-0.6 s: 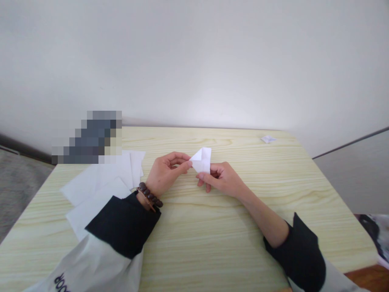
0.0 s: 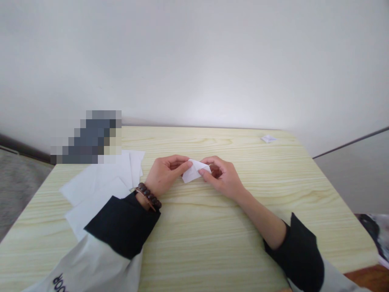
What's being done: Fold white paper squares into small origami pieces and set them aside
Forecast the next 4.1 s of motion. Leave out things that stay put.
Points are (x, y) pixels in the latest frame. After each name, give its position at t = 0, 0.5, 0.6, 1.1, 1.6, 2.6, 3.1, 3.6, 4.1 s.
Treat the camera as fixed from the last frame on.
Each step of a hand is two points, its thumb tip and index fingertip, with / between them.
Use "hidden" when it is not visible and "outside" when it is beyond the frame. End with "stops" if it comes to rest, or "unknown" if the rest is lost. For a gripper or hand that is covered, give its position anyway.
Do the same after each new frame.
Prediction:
right hand: (200, 172)/(200, 167) (204, 174)/(195, 164) (204, 171)/(195, 165) (205, 171)/(195, 170) (205, 172)/(195, 170) (202, 173)/(194, 170) (201, 175)/(191, 171) (200, 169)/(203, 182) (200, 169)/(207, 181)

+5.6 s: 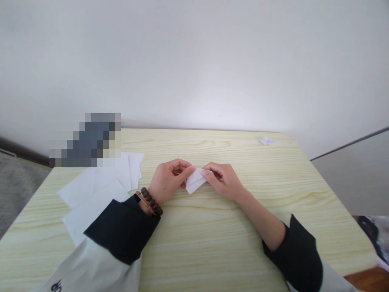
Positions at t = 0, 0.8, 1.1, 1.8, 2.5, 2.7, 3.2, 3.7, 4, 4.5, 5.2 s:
white folded origami paper: (196, 180) (201, 180) (202, 173) (196, 160) (195, 160) (197, 161) (197, 166) (196, 164) (197, 165) (194, 169) (195, 171)
left hand: (197, 168)/(193, 172) (201, 174)/(199, 182) (197, 168)/(197, 176) (196, 167)/(188, 168) (197, 167)/(192, 165) (199, 171)/(198, 171) (201, 175)/(201, 179) (199, 173)/(197, 181) (198, 171)/(199, 182) (199, 176)/(199, 184) (193, 162)/(197, 183)
right hand: (203, 173)/(203, 179) (201, 172)/(205, 180) (198, 177)/(197, 177) (202, 169)/(205, 164) (201, 169)/(205, 168) (203, 169)/(207, 159) (200, 174)/(204, 183) (207, 164)/(201, 180) (202, 170)/(204, 183) (200, 175)/(204, 187) (202, 173)/(208, 187)

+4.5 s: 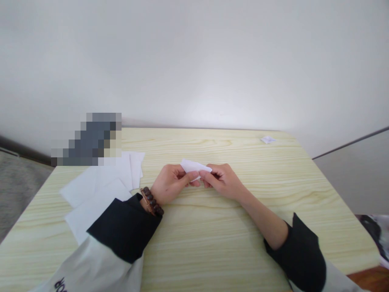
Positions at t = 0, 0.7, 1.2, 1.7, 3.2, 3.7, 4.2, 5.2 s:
left hand: (200, 175)/(200, 183) (194, 161)/(198, 182) (202, 175)/(201, 178) (197, 169)/(195, 153) (193, 171)/(195, 165) (193, 171)/(194, 165) (193, 171)/(193, 164) (192, 169)/(197, 164)
right hand: (201, 174)/(205, 186) (202, 172)/(209, 185) (202, 172)/(210, 185) (206, 168)/(211, 183) (205, 165)/(204, 166) stops

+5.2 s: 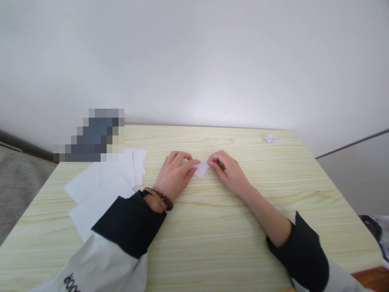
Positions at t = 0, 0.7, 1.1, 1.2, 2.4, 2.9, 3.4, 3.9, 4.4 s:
left hand: (194, 167)/(200, 162) (195, 168)/(198, 163) (196, 168)/(197, 164) (195, 168)/(197, 163) (194, 167)/(196, 163) (195, 168)/(196, 168) (197, 172)/(197, 171) (192, 169)/(193, 167) (193, 168)/(197, 162)
right hand: (210, 162)/(209, 165) (208, 164)/(205, 166) (206, 166)/(204, 168) (207, 166)/(205, 167) (209, 164)/(206, 166) (206, 171)/(200, 166) (207, 172)/(199, 166) (211, 170)/(206, 168) (207, 169)/(203, 166)

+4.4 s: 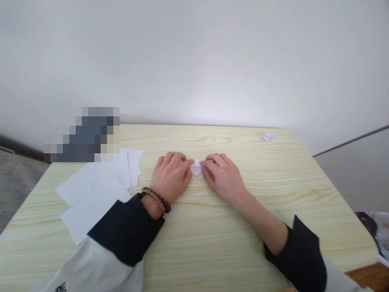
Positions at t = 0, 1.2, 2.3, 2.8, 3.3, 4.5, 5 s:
white folded origami paper: (196, 167) (192, 167) (193, 170) (192, 174) (191, 174) (194, 174) (195, 163)
left hand: (188, 168)/(193, 162) (193, 166)/(191, 168) (193, 167)/(193, 167) (191, 170)/(192, 171) (191, 169)/(191, 171) (191, 172)/(194, 170) (188, 163)/(188, 161)
right hand: (203, 168)/(199, 165) (196, 170)/(193, 171) (195, 169)/(197, 174) (199, 171)/(198, 180) (205, 174)/(193, 178) (200, 170)/(196, 170) (204, 163)/(201, 163)

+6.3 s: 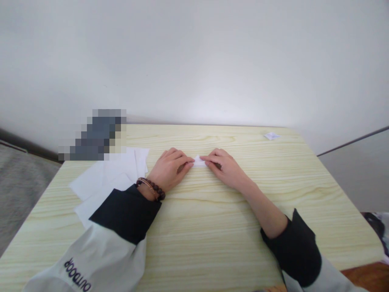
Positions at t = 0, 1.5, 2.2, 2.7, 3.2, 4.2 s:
right hand: (207, 162)/(199, 160) (209, 162)/(199, 157) (216, 165)/(202, 171) (222, 163)/(211, 168) (201, 162)/(197, 160) (201, 163)/(197, 160)

